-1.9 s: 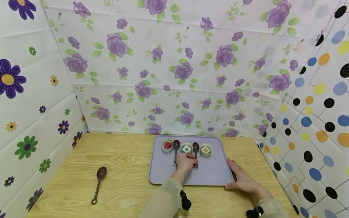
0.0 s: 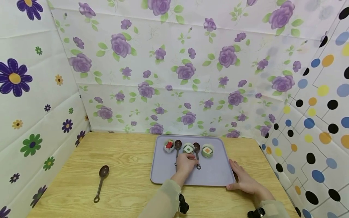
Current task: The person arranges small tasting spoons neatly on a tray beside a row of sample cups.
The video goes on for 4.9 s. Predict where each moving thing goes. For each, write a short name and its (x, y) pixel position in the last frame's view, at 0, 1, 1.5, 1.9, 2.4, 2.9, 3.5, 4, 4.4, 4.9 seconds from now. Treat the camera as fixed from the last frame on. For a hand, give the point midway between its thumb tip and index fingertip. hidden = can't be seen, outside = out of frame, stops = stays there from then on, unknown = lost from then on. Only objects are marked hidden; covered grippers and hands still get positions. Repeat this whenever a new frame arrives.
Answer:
left hand: (195, 157) (189, 156) (174, 159) (153, 160) (112, 165) (100, 176) (102, 182) stops

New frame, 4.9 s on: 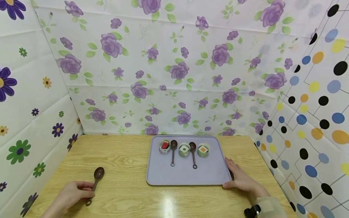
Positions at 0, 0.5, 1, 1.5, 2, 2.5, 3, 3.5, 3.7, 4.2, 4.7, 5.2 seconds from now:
dark brown spoon: (95, 183) (94, 183) (95, 178) (103, 172) (112, 168) (120, 164) (142, 162) (168, 162) (176, 161) (196, 159) (209, 159) (214, 157)
left hand: (96, 187) (95, 186) (96, 182) (104, 176) (112, 173) (121, 168) (142, 166) (166, 166) (174, 166) (194, 164) (207, 162) (212, 160)

